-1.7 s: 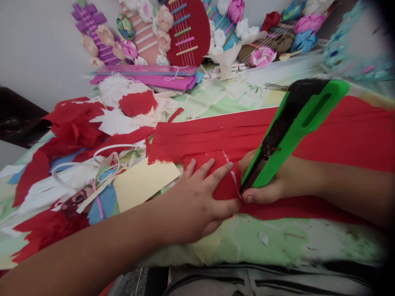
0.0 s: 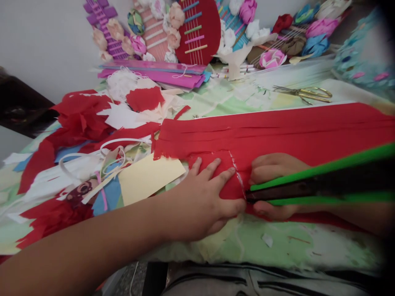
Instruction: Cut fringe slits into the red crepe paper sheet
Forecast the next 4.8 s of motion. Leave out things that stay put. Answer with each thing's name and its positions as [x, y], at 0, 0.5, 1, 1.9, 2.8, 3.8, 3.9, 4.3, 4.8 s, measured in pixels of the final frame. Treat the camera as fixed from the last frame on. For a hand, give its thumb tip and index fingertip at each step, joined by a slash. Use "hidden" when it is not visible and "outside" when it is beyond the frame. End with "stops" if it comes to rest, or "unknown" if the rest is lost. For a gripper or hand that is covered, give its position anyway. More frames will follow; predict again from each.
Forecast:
green utility knife: [325, 167] [325, 213] [314, 165] [319, 161] [317, 140] [318, 145] [317, 146] [314, 126] [336, 109]
large red crepe paper sheet: [278, 141] [276, 144] [272, 137] [275, 139] [272, 140] [272, 139] [271, 140] [270, 139] [256, 154]
left hand: [228, 215]/[242, 204] [229, 216]/[240, 205] [227, 215]/[244, 204] [225, 215]/[239, 204] [225, 217]/[241, 205] [223, 215]/[236, 206] [223, 215]/[236, 204] [223, 215]/[236, 204] [227, 213]/[231, 204]

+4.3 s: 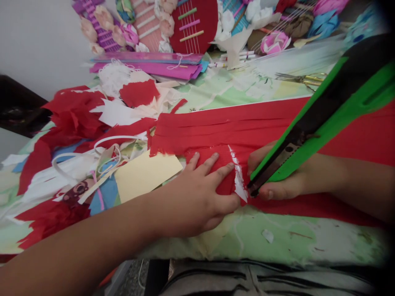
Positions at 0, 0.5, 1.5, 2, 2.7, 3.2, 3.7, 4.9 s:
green utility knife: [321, 115] [352, 92] [225, 107] [223, 113] [231, 87] [249, 80] [304, 34] [251, 95]
large red crepe paper sheet: [272, 132] [256, 148] [302, 184] [292, 179] [298, 182] [302, 182] [317, 173] [309, 177]
small red crepe paper piece: hidden hidden hidden hidden hidden [219, 179] [202, 139] [192, 127]
left hand: [222, 212]/[236, 201] [226, 210]/[230, 200] [261, 242]/[239, 178] unknown
right hand: [260, 200]/[260, 189] [303, 137]/[280, 146] [188, 119]/[191, 115] [188, 124]/[187, 116] [186, 103]/[186, 116] [203, 126]/[206, 121] [227, 87]/[233, 89] [219, 114]/[223, 125]

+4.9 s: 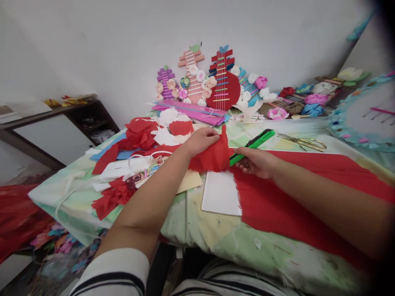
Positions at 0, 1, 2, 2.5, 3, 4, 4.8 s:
green utility knife: [253, 146] [268, 148] [258, 169] stops
gold-handled scissors: [301, 141] [301, 141] [301, 139] [302, 142] [289, 144] [238, 154] [249, 131]
large red crepe paper sheet: [290, 206] [285, 206] [323, 189] [306, 183] [317, 204] [285, 190] [307, 205]
small red crepe paper piece: [214, 156] [214, 149] [226, 148] [215, 141] [216, 143] [217, 135] [193, 83]
left hand: [219, 137]/[218, 139] [211, 133]/[210, 136] [221, 148]/[221, 142] [213, 124]/[214, 129] [214, 127]/[213, 130] [214, 119]/[213, 123] [184, 78]/[186, 77]
right hand: [233, 152]/[234, 159] [253, 148]/[255, 152] [295, 145]/[299, 143] [305, 152]/[315, 149] [272, 151]/[286, 143] [230, 165]/[240, 165] [235, 137]/[240, 155]

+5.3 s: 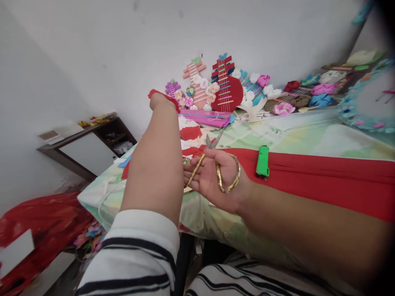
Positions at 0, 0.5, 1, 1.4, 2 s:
gold-handled scissors: [209, 155] [198, 174] [291, 137] [271, 149] [274, 150]
small red crepe paper piece: [181, 92] [164, 90] [142, 102] [175, 124] [204, 139]
right hand: [199, 156]/[200, 165] [184, 173]/[175, 181] [278, 151]/[285, 147] [269, 161]/[274, 155] [270, 164]/[274, 158]

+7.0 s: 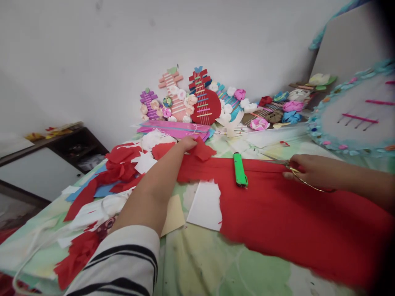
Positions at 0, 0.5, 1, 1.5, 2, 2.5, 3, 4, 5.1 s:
gold-handled scissors: [288, 166] [280, 161] [282, 187] [285, 225] [275, 209] [248, 205] [270, 184] outside outside
large red crepe paper sheet: [287, 210] [287, 210] [277, 202] [279, 191] [279, 191] [295, 187] [302, 195] [309, 215] [322, 238]
white backing board: [205, 206] [205, 206] [208, 211] [214, 203] [216, 204] [218, 210] [233, 214] [215, 212] [215, 212]
left hand: [199, 142]/[196, 141] [199, 147]/[197, 143] [214, 198]/[214, 175] [217, 217]/[209, 211] [228, 222]/[216, 214] [221, 235]/[213, 197] [241, 242]/[227, 200] [250, 242]/[243, 237] [253, 251]/[248, 261]
right hand: [284, 174]/[294, 172] [284, 165]/[287, 167] unknown

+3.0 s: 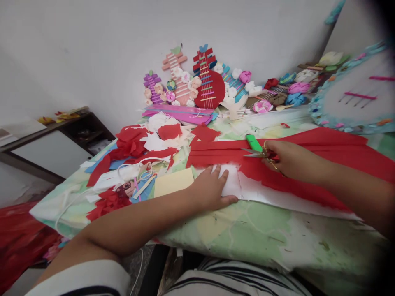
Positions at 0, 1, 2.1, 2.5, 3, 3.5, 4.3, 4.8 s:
gold-handled scissors: [265, 155] [287, 234] [275, 247] [274, 242] [262, 234] [265, 241] [256, 225] [255, 213]
large red crepe paper sheet: [293, 164] [296, 178] [303, 189] [303, 191] [304, 193] [304, 192] [306, 193] [310, 193]
white backing board: [231, 183] [215, 178] stops
left hand: [237, 200]/[227, 171] [244, 199]/[238, 197] [245, 202]/[240, 207] [247, 198]/[240, 205] [246, 197]/[238, 205] [245, 197]/[236, 203] [244, 202]/[236, 206] [246, 204]/[236, 208]
right hand: [266, 162]/[269, 160] [290, 229]/[281, 263] [264, 228]/[263, 268] [257, 229]/[270, 270] [251, 217]/[257, 256] [258, 216]/[256, 263] [239, 209]/[251, 244] [250, 188]/[246, 225]

